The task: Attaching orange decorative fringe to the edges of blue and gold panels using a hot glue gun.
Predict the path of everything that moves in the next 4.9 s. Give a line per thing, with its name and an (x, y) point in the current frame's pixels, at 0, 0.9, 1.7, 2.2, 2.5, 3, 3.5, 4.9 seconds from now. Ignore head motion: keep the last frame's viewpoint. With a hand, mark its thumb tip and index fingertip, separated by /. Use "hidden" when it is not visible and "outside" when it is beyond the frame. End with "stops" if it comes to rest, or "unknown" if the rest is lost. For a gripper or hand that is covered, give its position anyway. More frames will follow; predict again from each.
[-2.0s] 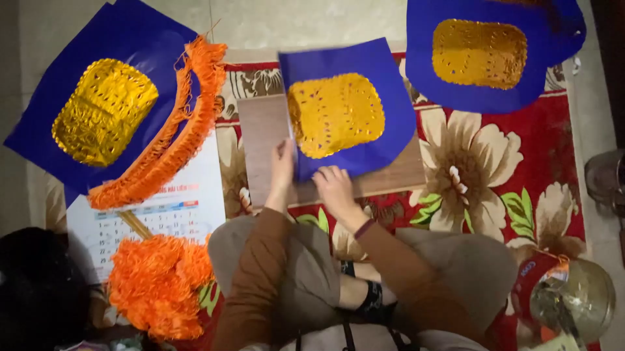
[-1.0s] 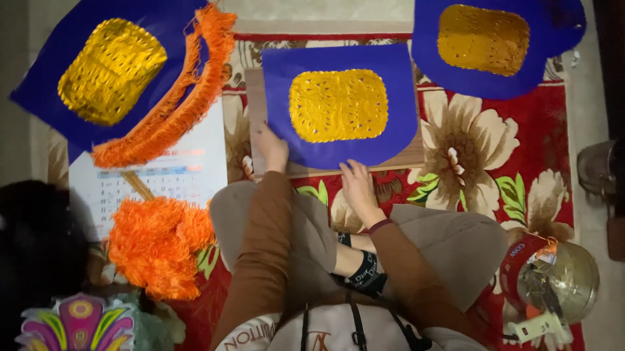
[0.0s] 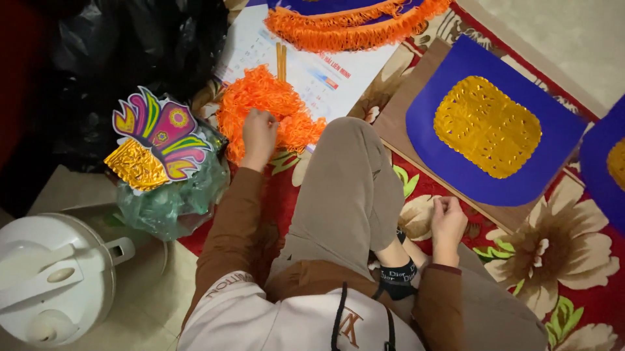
orange fringe strip: hidden (283, 129) (428, 207) (417, 210) (471, 279) (403, 250) (374, 212) (404, 244)
left hand: (275, 125)/(273, 123) (291, 126)/(287, 122) (462, 207)/(458, 201) (473, 249)/(464, 247) (484, 251)/(476, 245) (377, 229)/(381, 220) (360, 201)/(364, 193) (438, 263)/(442, 261)
right hand: (436, 201)/(438, 202) (435, 207)/(435, 205) (452, 249)/(451, 246) (450, 237)/(456, 223) (477, 263)/(476, 233) (453, 258)/(449, 231) (409, 223)/(409, 219) (435, 278)/(446, 258)

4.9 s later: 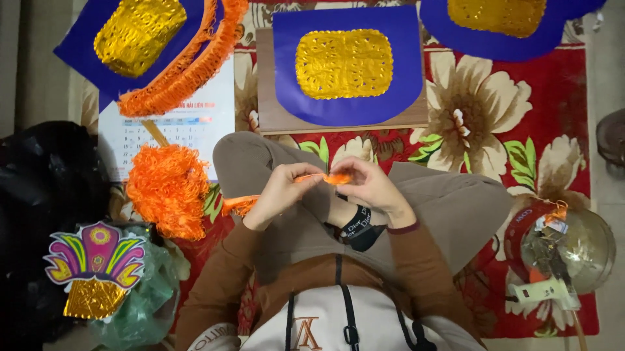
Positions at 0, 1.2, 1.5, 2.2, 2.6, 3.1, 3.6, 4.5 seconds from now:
orange fringe strip: (288, 185) (321, 201) (324, 209) (328, 216) (313, 220) (319, 222) (325, 225) (328, 225)
white hot glue gun: (557, 283) (557, 283) (557, 283) (576, 301) (613, 298) (503, 173) (460, 122) (454, 118)
left hand: (319, 180)/(323, 176) (341, 172)/(347, 171) (359, 183)/(360, 186) (355, 193)/(364, 191) (339, 184)/(334, 187) (336, 186)/(339, 189) (341, 191)/(344, 197) (344, 191)/(347, 197)
right hand: (333, 192)/(330, 172) (343, 174)/(347, 172) (571, 217)/(551, 225) (584, 319)/(559, 315) (591, 293)/outside (478, 175)/(481, 178) (435, 128)/(442, 131) (433, 125)/(440, 128)

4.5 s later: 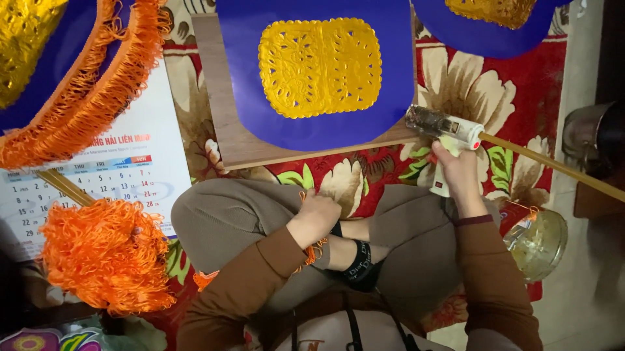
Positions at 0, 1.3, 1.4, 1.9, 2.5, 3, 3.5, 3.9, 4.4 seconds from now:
orange fringe strip: (312, 253) (315, 253) (315, 253) (317, 254) (318, 251) (319, 251) (321, 250) (316, 239) (314, 210)
white hot glue gun: (449, 132) (445, 135) (449, 133) (450, 133) (430, 146) (410, 159) (387, 156) (361, 157) (340, 153)
left hand: (325, 211)/(329, 217) (333, 205)/(335, 213) (332, 205)/(335, 213) (337, 201)/(335, 215) (339, 200)/(338, 214) (336, 203)/(337, 214) (354, 183)/(352, 171) (354, 188)/(358, 169) (352, 209)/(354, 204)
right hand: (427, 141)/(432, 142) (425, 149)/(431, 160) (427, 145)/(433, 151) (429, 142)/(437, 145) (413, 160)/(423, 155) (395, 175)/(405, 162) (382, 181)/(393, 168) (356, 178)/(365, 160) (339, 176)/(349, 155)

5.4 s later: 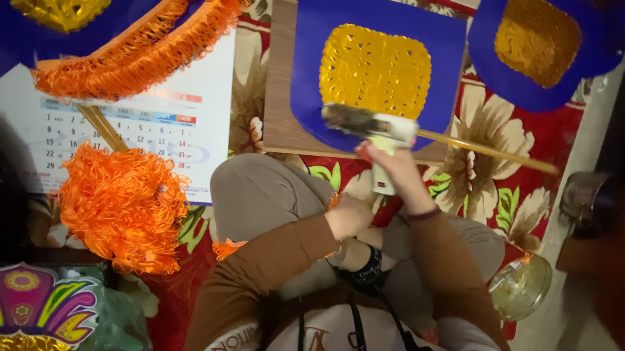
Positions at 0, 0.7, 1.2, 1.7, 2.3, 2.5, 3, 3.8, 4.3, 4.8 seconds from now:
orange fringe strip: (332, 205) (347, 246) (430, 201) (401, 185) (397, 161) (397, 152) (396, 151) (394, 144) (388, 144) (380, 141)
white hot glue gun: (379, 130) (522, 308) (507, 301) stops
left hand: (377, 204)/(373, 201) (394, 226)/(393, 223) (454, 197)/(456, 192) (418, 173)/(419, 171) (410, 151)/(407, 154) (406, 143)/(403, 147) (403, 139)/(396, 145) (387, 136)/(380, 135) (374, 140)/(365, 140) (362, 135)/(355, 133)
right hand: (361, 144)/(364, 140) (521, 300)/(512, 304) (509, 248)/(513, 246) (434, 162)/(436, 157) (439, 110)/(441, 108) (438, 108)/(439, 107) (440, 110)/(442, 107) (420, 146)/(401, 130) (408, 150)/(395, 132) (401, 154)/(383, 133)

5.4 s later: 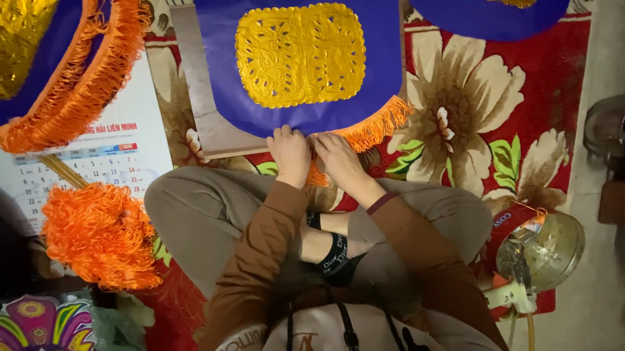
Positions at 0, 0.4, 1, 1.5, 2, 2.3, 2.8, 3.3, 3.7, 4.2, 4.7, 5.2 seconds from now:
orange fringe strip: (327, 144) (324, 142) (324, 141) (327, 139) (330, 140) (330, 142) (332, 145) (331, 147) (331, 147) (330, 144) (330, 136) (325, 131)
left hand: (300, 137)/(297, 140) (282, 144)/(280, 145) (274, 141)/(272, 140) (248, 131)/(244, 131) (233, 130)/(237, 134) (228, 125)/(236, 130) (229, 117)/(237, 123) (228, 117)/(237, 116) (221, 119)/(225, 119) (217, 122)/(225, 122) (223, 128)/(217, 128) (243, 115)/(232, 110)
right hand: (317, 152)/(309, 139) (316, 150)/(301, 137) (317, 148)/(296, 136) (309, 146)/(281, 134) (281, 144)/(261, 134) (267, 142)/(254, 132) (264, 146)/(255, 137) (260, 144)/(258, 144) (261, 140)/(242, 129) (263, 155)/(244, 135) (288, 160)/(283, 148) (314, 150)/(322, 137)

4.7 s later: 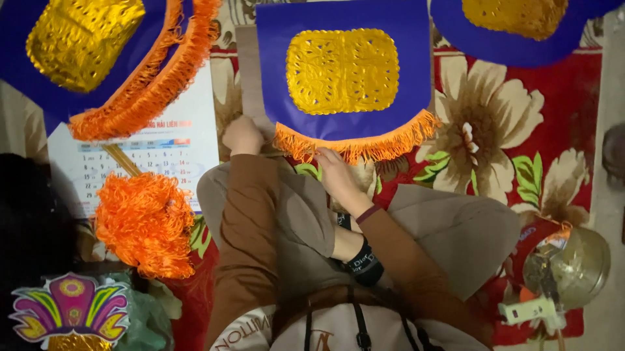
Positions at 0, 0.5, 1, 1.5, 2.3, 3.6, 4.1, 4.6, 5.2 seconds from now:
blue panel with gold foil center: (342, 72) (335, 66) (340, 64) (354, 57) outside (68, 16) stops
orange fringe strip: (353, 148) (349, 145) (350, 139) (367, 127) (119, 22) (162, 51) stops
blue panel with gold foil center: (514, 14) (514, 14) (514, 14) (514, 14) (514, 14) (514, 14) (514, 14) outside outside
left hand: (258, 134)/(253, 134) (277, 124)/(267, 119) (283, 113)/(269, 97) (320, 67)/(313, 51) outside (36, 117)/(6, 120) (331, 81)/(333, 78) (321, 91)/(322, 86) (319, 55)/(310, 57)
right hand: (317, 165)/(313, 154) (341, 157)/(349, 145) (386, 194)/(390, 180) (382, 192)/(381, 176) (380, 171)/(379, 161) (381, 171)/(383, 165) (443, 59)/(445, 49) (457, 9)/(459, 7) (367, 65)/(368, 71)

